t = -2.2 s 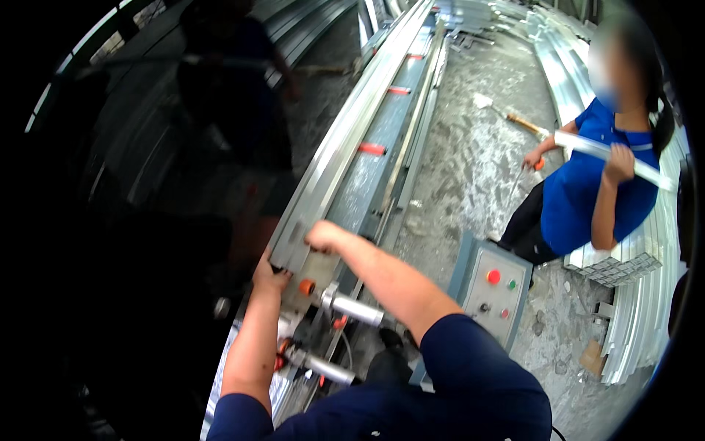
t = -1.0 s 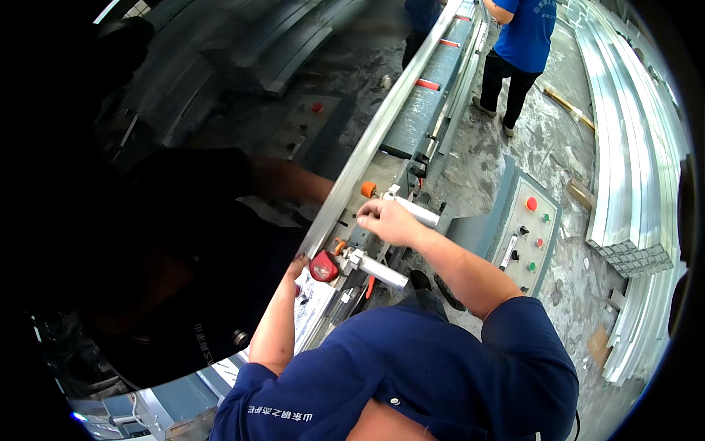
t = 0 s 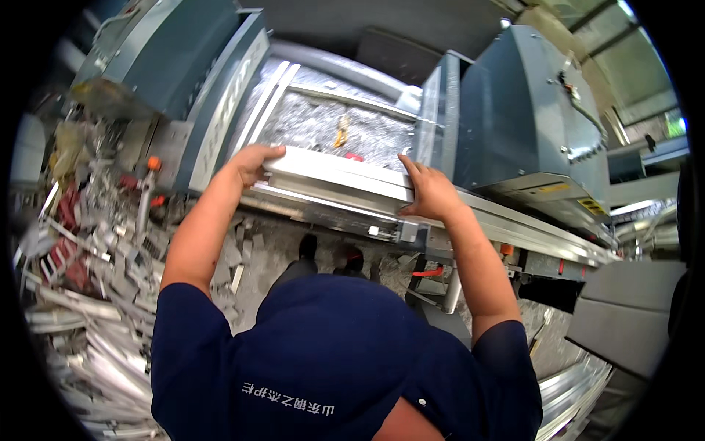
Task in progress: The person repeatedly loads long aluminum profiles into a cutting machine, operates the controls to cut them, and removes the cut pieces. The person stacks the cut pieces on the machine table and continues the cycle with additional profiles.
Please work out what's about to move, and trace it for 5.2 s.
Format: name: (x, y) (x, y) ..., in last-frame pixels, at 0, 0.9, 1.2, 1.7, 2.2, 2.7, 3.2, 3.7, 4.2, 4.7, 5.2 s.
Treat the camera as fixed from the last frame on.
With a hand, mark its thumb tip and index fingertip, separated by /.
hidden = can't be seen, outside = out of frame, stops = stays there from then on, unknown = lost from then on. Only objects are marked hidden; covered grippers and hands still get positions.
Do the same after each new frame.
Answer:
pair of long aluminum profiles: (397, 190) (311, 161) (298, 159) (238, 138) (234, 139) (223, 136) (285, 143) (427, 191) (490, 211) (521, 219) (520, 136)
left hand: (281, 145)/(282, 151) (219, 166)/(209, 170) (284, 172)/(304, 169) (220, 138)/(232, 137) (217, 141)/(232, 147) (204, 132)/(216, 132) (205, 136)/(218, 136) (281, 186)/(286, 161) (294, 155)/(300, 116) (296, 159)/(301, 121) (344, 245)/(349, 228)
right hand: (403, 210)/(401, 155) (339, 189)/(339, 157) (337, 191)/(345, 160) (258, 156)/(268, 131) (247, 159)/(257, 135) (232, 152)/(243, 127) (284, 163)/(294, 116) (332, 182)/(360, 140) (334, 203)/(362, 172) (349, 364)/(356, 366) (351, 403)/(351, 403)

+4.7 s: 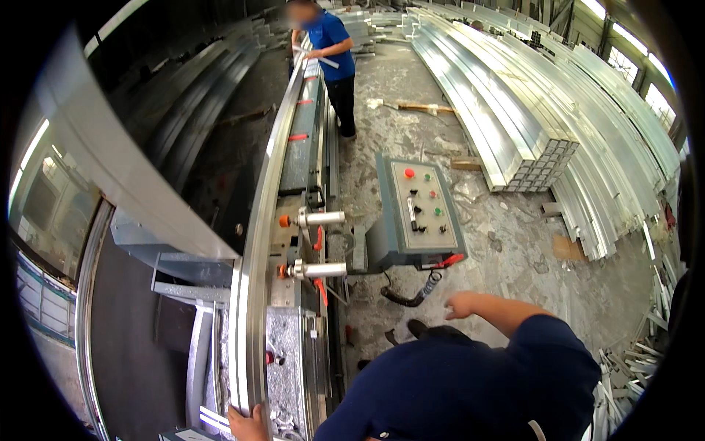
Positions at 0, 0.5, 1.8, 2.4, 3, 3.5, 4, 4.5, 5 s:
pair of long aluminum profiles: (261, 209) (219, 184) (219, 184) (219, 184) (219, 184) (219, 184) (309, 36) stops
left hand: (259, 411)/(229, 409) (313, 371)/(296, 372) (468, 133)/(462, 137) (414, 151)/(413, 157) (381, 77)/(378, 81) (358, 62)/(355, 64) (317, 45)/(312, 44) (309, 46)/(302, 50) (316, 43)/(305, 50)
right hand: (444, 320)/(448, 309) (499, 284)/(501, 282) (525, 181)/(528, 188) (474, 104)/(474, 108) (462, 106)/(466, 109) (401, 63)/(403, 65) (337, 42)/(336, 44) (314, 21)/(315, 18) (320, 38)/(322, 38)

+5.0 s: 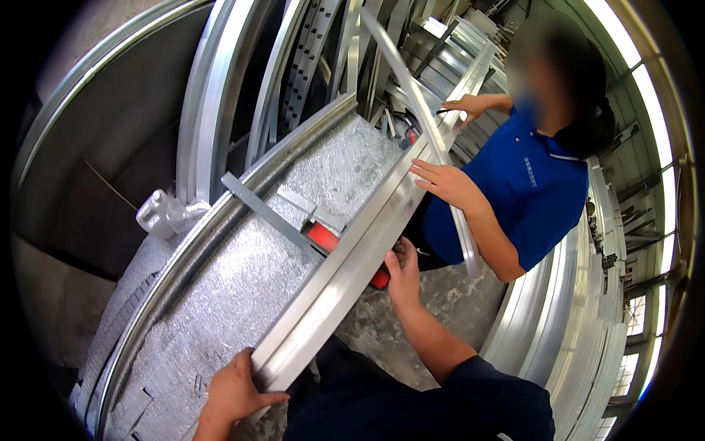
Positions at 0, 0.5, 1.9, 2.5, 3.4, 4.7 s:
pair of long aluminum profiles: (355, 256) (309, 283) (238, 372) (331, 271) (364, 233) (353, 222)
left hand: (287, 399)/(245, 350) (279, 394)/(247, 358) (222, 422)/(190, 405) (284, 375)/(250, 340) (294, 373)/(258, 342) (282, 364)/(251, 344)
right hand: (388, 253)/(400, 238) (345, 233)/(368, 208) (419, 167)/(423, 156) (412, 189)/(383, 183) (415, 193)/(376, 183) (406, 217)/(388, 218)

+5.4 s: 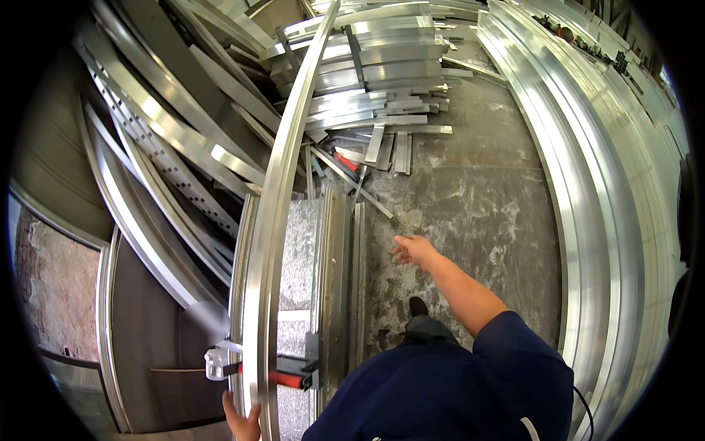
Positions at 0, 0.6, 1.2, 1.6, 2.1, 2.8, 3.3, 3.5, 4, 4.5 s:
pair of long aluminum profiles: (268, 226) (288, 142) (310, 87) (313, 79) (306, 84) (288, 217) outside stops
left hand: (256, 406)/(222, 392) (290, 199)/(267, 176) (303, 94)/(303, 107) (314, 89)/(308, 101) (317, 99)/(299, 108) (324, 91)/(309, 96) (330, 134)/(308, 150) (376, 183)/(368, 206) (470, 261)/(481, 269) (492, 298)/(496, 299)
right hand: (396, 236)/(397, 243) (419, 155)/(419, 165) (351, 77)/(348, 92) (328, 72)/(321, 80) (314, 77)/(305, 88) (328, 59)/(317, 70) (329, 94)/(324, 109) (331, 127)/(340, 140) (350, 161)/(358, 165) (362, 270)/(362, 265)

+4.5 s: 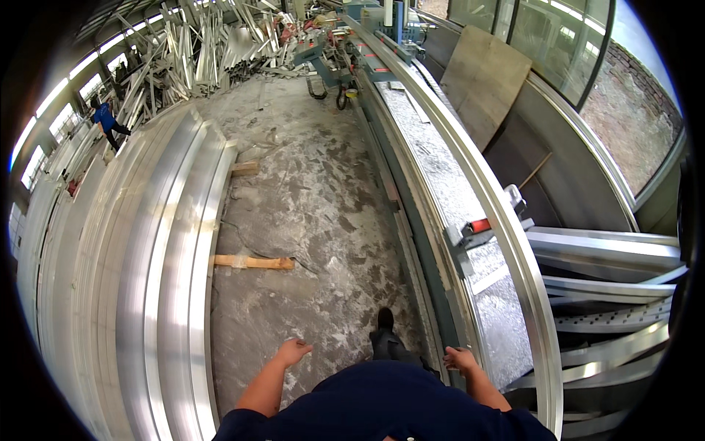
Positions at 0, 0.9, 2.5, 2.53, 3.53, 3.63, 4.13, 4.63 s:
left hand: (312, 347)/(304, 345) (291, 286)/(287, 297) (238, 98)/(237, 101) (238, 97)/(237, 100) (262, 53)/(261, 56) (269, 51)/(268, 54) (298, 37)/(297, 39) (340, 16)/(340, 17)
right hand: (446, 349)/(445, 353) (368, 177)/(372, 182) (283, 69)/(286, 72) (282, 67)/(285, 70) (294, 36)/(297, 38) (299, 37)/(302, 38) (323, 30)/(326, 31) (341, 24)/(344, 24)

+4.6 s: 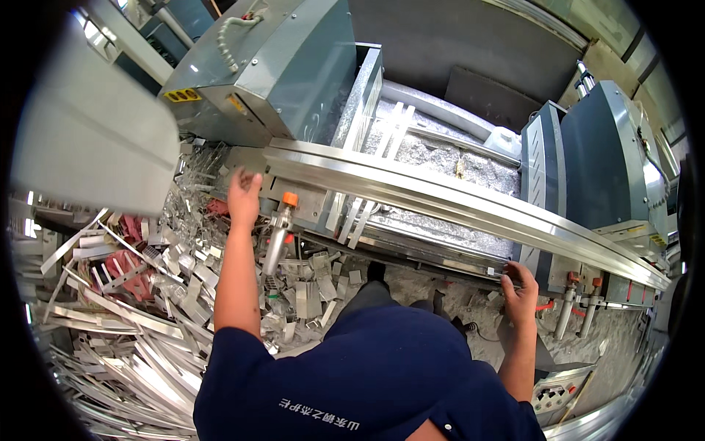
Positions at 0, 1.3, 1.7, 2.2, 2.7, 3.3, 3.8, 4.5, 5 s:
pair of long aluminum profiles: (468, 201) (439, 204) (437, 204) (435, 202) (432, 201) (423, 196) (425, 196) (424, 194) (469, 214)
left hand: (258, 176)/(244, 168) (279, 168)/(275, 159) (276, 180)/(268, 162) (276, 185)/(255, 165) (287, 187)/(269, 161) (289, 186)/(272, 160) (289, 147)/(280, 152) (295, 157)/(280, 152) (285, 162)/(271, 157)
right hand: (505, 278)/(509, 265) (529, 240)/(531, 222) (523, 229)/(531, 214) (517, 229)/(525, 211) (512, 228)/(515, 211) (515, 222)/(518, 205) (492, 212)/(496, 200) (471, 209)/(478, 194) (450, 216)/(420, 157)

